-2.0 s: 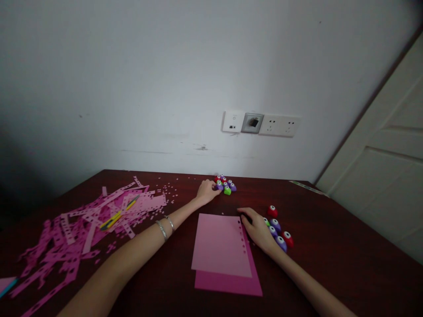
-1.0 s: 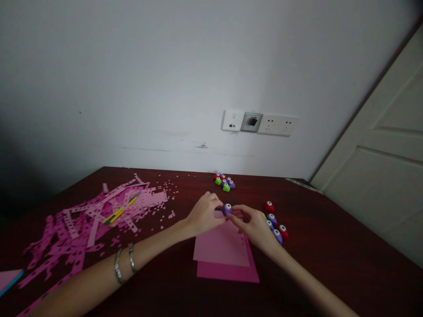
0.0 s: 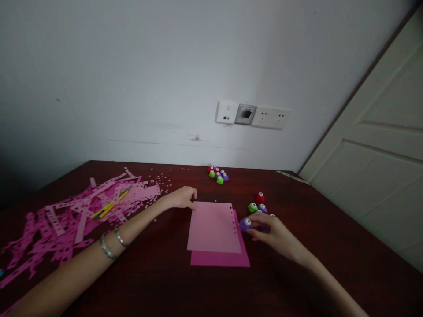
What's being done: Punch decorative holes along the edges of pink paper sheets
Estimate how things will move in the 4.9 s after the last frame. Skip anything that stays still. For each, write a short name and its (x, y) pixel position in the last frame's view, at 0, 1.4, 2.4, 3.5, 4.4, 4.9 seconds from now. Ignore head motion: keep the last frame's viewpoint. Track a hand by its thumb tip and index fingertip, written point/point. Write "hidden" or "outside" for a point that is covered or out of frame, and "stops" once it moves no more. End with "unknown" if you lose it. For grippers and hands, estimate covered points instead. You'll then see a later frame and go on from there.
purple craft punch: (245, 225) (243, 228) (243, 228) (243, 228) (238, 232) (238, 233)
light pink paper sheet: (213, 226) (213, 219) (212, 218) (213, 218) (214, 225) (214, 227)
left hand: (198, 210)/(196, 201) (194, 199)/(193, 198) (193, 198)/(193, 197) (193, 198)/(193, 197) (203, 207)/(197, 204) (207, 228)/(204, 219)
right hand: (248, 229)/(244, 226) (246, 231)/(242, 227) (246, 233)/(242, 227) (246, 232)/(242, 227) (242, 236)/(237, 231) (242, 237)/(237, 231)

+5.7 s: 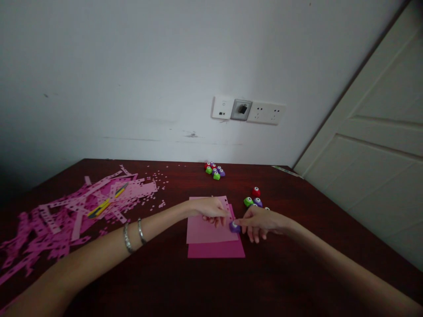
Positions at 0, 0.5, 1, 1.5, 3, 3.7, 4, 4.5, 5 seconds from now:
purple craft punch: (235, 226) (235, 227) (235, 228) (235, 227) (254, 218) stops
green craft punch: (209, 171) (209, 171) (209, 171) (209, 171) (209, 171) (209, 171) (208, 169) (207, 169) (211, 193)
left hand: (232, 218)/(223, 227) (240, 227)/(229, 231) (240, 228)/(229, 230) (227, 225)/(220, 224) (219, 231)/(214, 222) (209, 175)/(204, 173) (210, 174)/(206, 173) (208, 174)/(205, 174) (211, 197)/(209, 195)
right hand: (233, 221)/(245, 235) (233, 225)/(246, 237) (238, 226)/(243, 234) (234, 223)/(245, 232) (256, 219)/(253, 215) (234, 217)/(232, 224) (235, 217)/(233, 224) (237, 209)/(234, 215) (217, 197)/(217, 195)

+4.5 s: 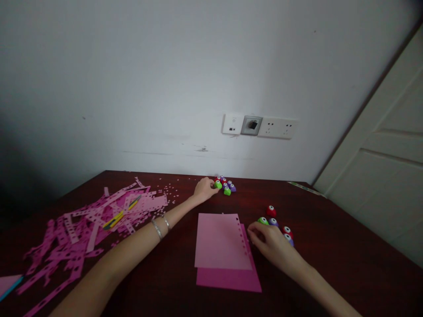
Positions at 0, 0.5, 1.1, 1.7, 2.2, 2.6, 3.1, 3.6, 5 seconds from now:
green craft punch: (218, 185) (223, 213) (225, 213) (252, 231) (257, 237) (255, 239) (252, 244) stops
light pink paper sheet: (221, 240) (221, 240) (221, 240) (221, 240) (221, 239) (217, 229) (219, 224) stops
left hand: (219, 189)/(216, 189) (222, 216)/(220, 212) (224, 217)/(224, 212) (202, 222)/(199, 214) (203, 218)/(200, 215) (201, 207)/(200, 205) stops
right hand: (251, 231)/(248, 237) (229, 216)/(228, 213) (225, 215)/(228, 214) (255, 234)/(254, 228) (261, 242)/(259, 239) (259, 245)/(255, 240) (255, 251)/(251, 246) stops

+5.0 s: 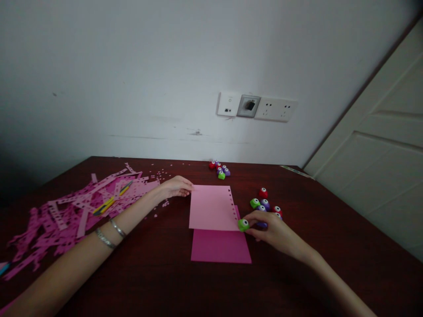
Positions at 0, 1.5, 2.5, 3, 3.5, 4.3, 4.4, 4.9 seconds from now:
green craft punch: (243, 225) (241, 231) (242, 235) (242, 234) (241, 233) (250, 229) (258, 229) (267, 229)
light pink paper sheet: (213, 208) (214, 219) stops
left hand: (196, 191)/(195, 190) (208, 225)/(209, 210) (250, 235)/(235, 240) (249, 236)/(236, 238) (239, 227)/(230, 223) (217, 236)/(216, 219) stops
right hand: (246, 230)/(242, 226) (244, 237)/(241, 231) (239, 230)/(252, 244) (240, 233)/(252, 240) (240, 229)/(252, 241) (253, 234)/(250, 229) (260, 234)/(257, 228) (268, 232)/(268, 229)

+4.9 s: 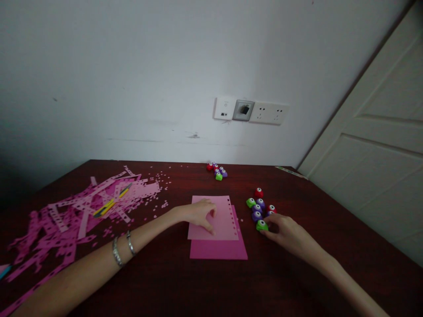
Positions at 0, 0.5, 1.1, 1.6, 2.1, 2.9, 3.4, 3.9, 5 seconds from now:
green craft punch: (219, 177) (219, 177) (219, 177) (218, 176) (222, 174) (244, 187) (243, 194) (237, 200) (236, 202)
light pink paper sheet: (213, 218) (213, 218) (213, 218) (213, 218) (213, 218) (212, 219) (204, 224) (206, 228) (211, 222)
left hand: (215, 235)/(214, 219) (215, 237)/(214, 219) (215, 185)/(213, 184) (206, 181)/(208, 181) (218, 199)/(221, 195) (224, 195)/(224, 195) (198, 194)/(197, 194) (196, 201)/(194, 202) (199, 199)/(197, 200)
right hand: (263, 230)/(263, 227) (262, 223)/(267, 224) (228, 184)/(227, 187) (221, 180)/(220, 175) (222, 177)/(224, 176) (245, 191)/(246, 189) (245, 199)/(245, 196) (239, 206)/(238, 202) (237, 207)/(237, 203)

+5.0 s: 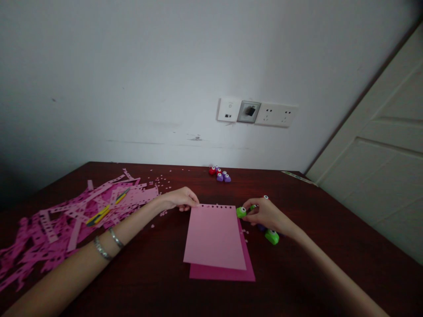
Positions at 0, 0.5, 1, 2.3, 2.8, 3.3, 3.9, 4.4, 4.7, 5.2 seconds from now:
light pink paper sheet: (214, 235) (215, 236) (216, 237) (217, 243) stops
left hand: (201, 207)/(198, 209) (201, 207)/(199, 209) (202, 209)/(199, 210) (218, 219)/(209, 218) (236, 210)/(227, 217) (241, 219)/(230, 221) (233, 218)/(232, 222) (233, 219)/(231, 221) (232, 218)/(231, 222) (231, 219)/(220, 220)
right hand: (243, 218)/(242, 213) (243, 219)/(242, 214) (241, 219)/(240, 215) (238, 212)/(242, 213) (235, 212)/(245, 221) (235, 218)/(245, 221) (236, 217)/(244, 219) (233, 219)/(245, 219) (233, 220)/(246, 219) (239, 211)/(245, 215)

